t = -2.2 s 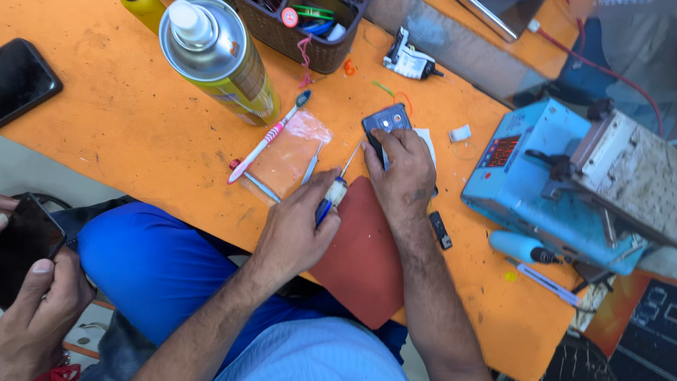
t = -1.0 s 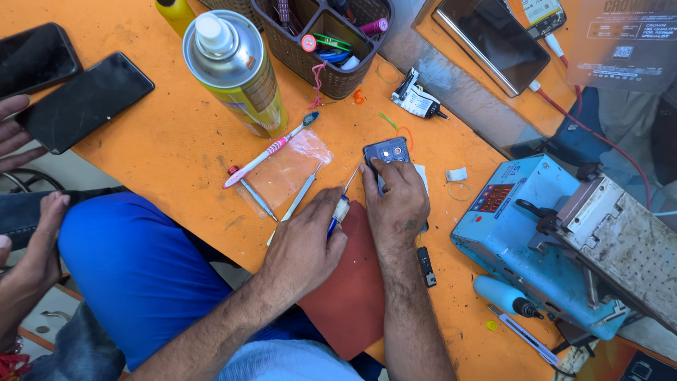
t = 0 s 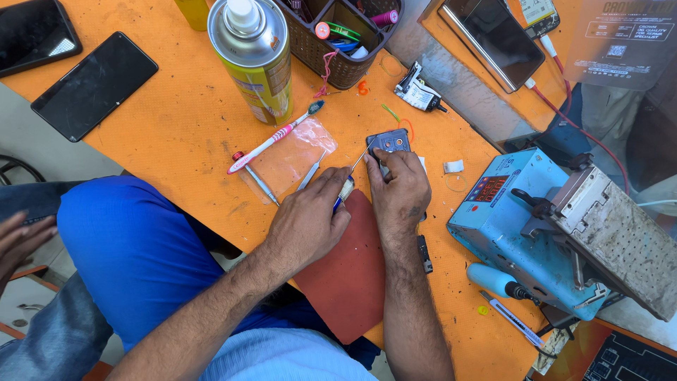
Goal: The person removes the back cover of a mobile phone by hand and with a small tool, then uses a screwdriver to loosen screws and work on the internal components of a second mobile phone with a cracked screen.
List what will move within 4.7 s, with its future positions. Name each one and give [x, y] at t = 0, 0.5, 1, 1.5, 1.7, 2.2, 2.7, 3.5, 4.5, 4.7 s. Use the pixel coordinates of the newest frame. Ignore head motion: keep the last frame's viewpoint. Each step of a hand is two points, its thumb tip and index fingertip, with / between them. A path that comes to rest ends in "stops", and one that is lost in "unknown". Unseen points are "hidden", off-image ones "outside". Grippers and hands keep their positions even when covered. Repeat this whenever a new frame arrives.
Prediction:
blue rotary tool with thin metal shaft: [344, 193] [341, 198] [353, 210] [358, 212] [363, 213] [367, 213] [366, 210] [364, 205] [365, 233] [368, 235]
dark phone with exposed camera lenses: [395, 166] [395, 167] [396, 167] [397, 166] [399, 168] [400, 167] [400, 167] [399, 167] [398, 179] [399, 180]
white paper wipe: [421, 165] [422, 165] [423, 165] [391, 171] [392, 171] [392, 171] [392, 170] [394, 171] [402, 181] [403, 181]
left hand: [342, 210]/[341, 168] [338, 215]/[335, 173] [356, 228]/[347, 192] [364, 228]/[351, 195] [368, 228]/[354, 197] [375, 226]/[358, 194] [373, 222]/[359, 189] [372, 218]/[356, 186] [372, 244]/[358, 209] [377, 245]/[362, 211]
right hand: [363, 152]/[376, 144] [364, 153]/[378, 144] [369, 157]/[378, 144] [372, 163]/[382, 151] [373, 159]/[383, 146] [372, 157]/[382, 144] [373, 155]/[383, 142] [380, 158]/[383, 145] [388, 181]/[386, 152] [389, 182]/[387, 153]

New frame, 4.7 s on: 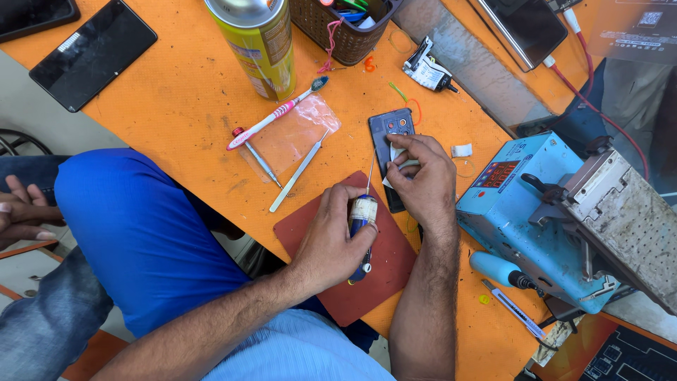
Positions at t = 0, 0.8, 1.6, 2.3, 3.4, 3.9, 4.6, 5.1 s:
blue rotary tool with thin metal shaft: [363, 215] [365, 231] [368, 248] [374, 253] [369, 237] [367, 229] [365, 219] [361, 209]
left hand: [371, 226]/[358, 190] [372, 241]/[359, 207] [374, 261]/[362, 227] [378, 268]/[369, 234] [374, 249]/[367, 218] [373, 242]/[364, 210] [370, 232]/[362, 200] [368, 220]/[360, 189]
right hand: [387, 162]/[386, 130] [391, 171]/[389, 134] [394, 181]/[391, 144] stops

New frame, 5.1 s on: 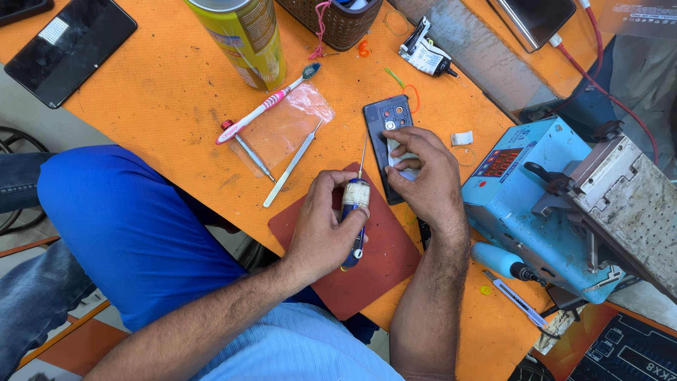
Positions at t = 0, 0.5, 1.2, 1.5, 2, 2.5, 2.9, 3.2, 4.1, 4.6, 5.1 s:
blue rotary tool with thin metal shaft: [355, 198] [354, 192] [355, 198] [358, 213] [360, 234] [360, 252] [362, 268] [363, 272] [361, 268] [359, 258] [321, 230]
left hand: [362, 210]/[353, 178] [361, 203]/[351, 171] [361, 210]/[352, 179] [363, 226]/[357, 193] [363, 249]/[359, 215] [365, 268]/[362, 232] [366, 282]/[363, 249] [366, 288]/[361, 253] [365, 284]/[361, 246] [364, 276]/[360, 238] [320, 247]/[327, 207]
right hand: [389, 172]/[385, 132] [389, 172]/[387, 133] [394, 171]/[390, 132] [395, 171]/[392, 132] [395, 172]/[392, 132] [393, 174]/[389, 136] [392, 173]/[388, 136] [391, 173]/[388, 136] [390, 174]/[388, 137] [391, 174]/[389, 139] [402, 161]/[399, 144]

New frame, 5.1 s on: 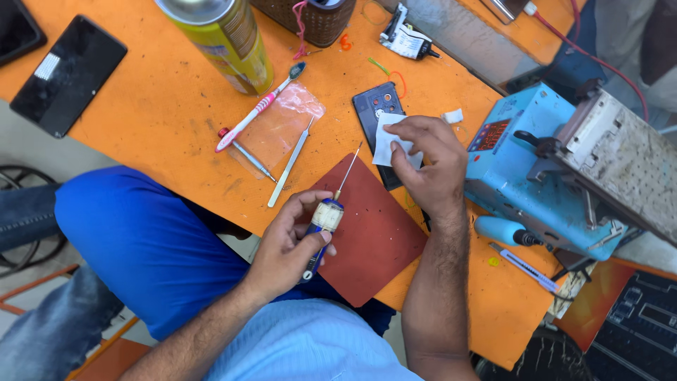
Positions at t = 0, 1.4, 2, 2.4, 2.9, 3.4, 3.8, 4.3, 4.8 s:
blue rotary tool with thin metal shaft: [326, 219] [267, 229] [272, 224] [267, 225] [266, 226] [291, 250] [290, 252] [294, 250] [296, 249]
dark phone with exposed camera lenses: [385, 133] [385, 133] [379, 129] [375, 128] [363, 207] [376, 222] stops
white paper wipe: [395, 142] [428, 120] stops
small black phone speaker module: [426, 219] [420, 199] stops
left hand: [327, 236]/[329, 196] [265, 249]/[286, 212] [279, 238]/[287, 204] [273, 237]/[280, 203] [274, 243]/[277, 206] [286, 273]/[301, 225] [287, 271]/[300, 225] [291, 268]/[302, 224] [293, 270]/[303, 225]
right hand: [396, 143]/[391, 127] [428, 219]/[440, 218] [363, 158]/[399, 119] [354, 147]/[389, 97] [359, 235]/[378, 184] [319, 248]/[345, 203] stops

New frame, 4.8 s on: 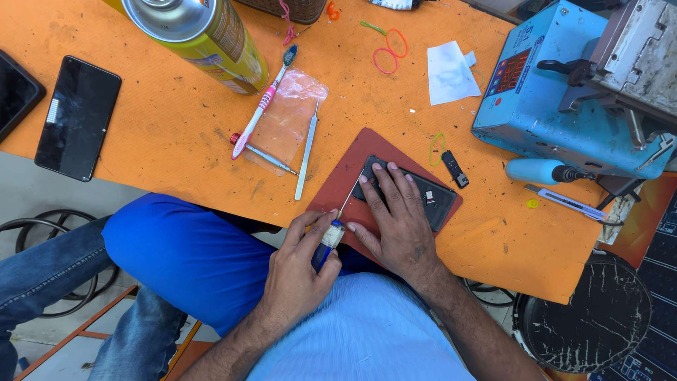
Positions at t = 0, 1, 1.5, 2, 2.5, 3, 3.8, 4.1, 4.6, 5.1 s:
blue rotary tool with thin metal shaft: [331, 237] [334, 225] [326, 225] [306, 233] [295, 241] [306, 257] [308, 271] [309, 273] [316, 275] [316, 274]
dark phone with exposed camera lenses: [405, 194] [405, 194] [404, 195] [395, 197] [388, 186] [393, 177] [394, 181] stops
left hand: [333, 257]/[332, 212] [335, 244]/[336, 197] [327, 244]/[330, 198] [309, 254]/[309, 207] [299, 262]/[299, 217] [305, 277]/[310, 231] [305, 292]/[312, 249] [308, 291]/[311, 251] [316, 291]/[313, 253] [317, 290]/[313, 254]
right hand: [349, 226]/[364, 179] [350, 228]/[364, 178] [354, 228]/[367, 180] [391, 223]/[373, 179] [395, 211]/[353, 189] [367, 224]/[374, 199] [348, 221]/[371, 191] stops

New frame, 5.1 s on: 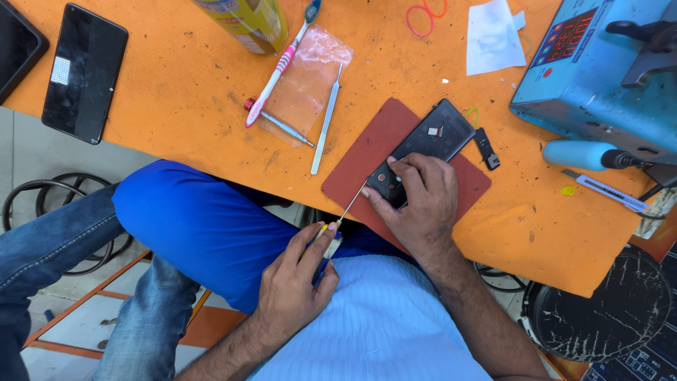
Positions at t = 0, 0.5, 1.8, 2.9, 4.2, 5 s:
blue rotary tool with thin metal shaft: [331, 248] [331, 246] [342, 217] [353, 202] [374, 171] [385, 152]
left hand: [331, 264]/[328, 227] [330, 263]/[328, 226] [335, 239]/[349, 196] [345, 222]/[359, 177] [368, 191]/[379, 143] [380, 174]/[393, 124]
right hand: [366, 191]/[394, 163] [366, 191]/[393, 162] [364, 184]/[391, 157] [369, 182]/[395, 157] [374, 187]/[398, 163] [380, 188]/[398, 158]

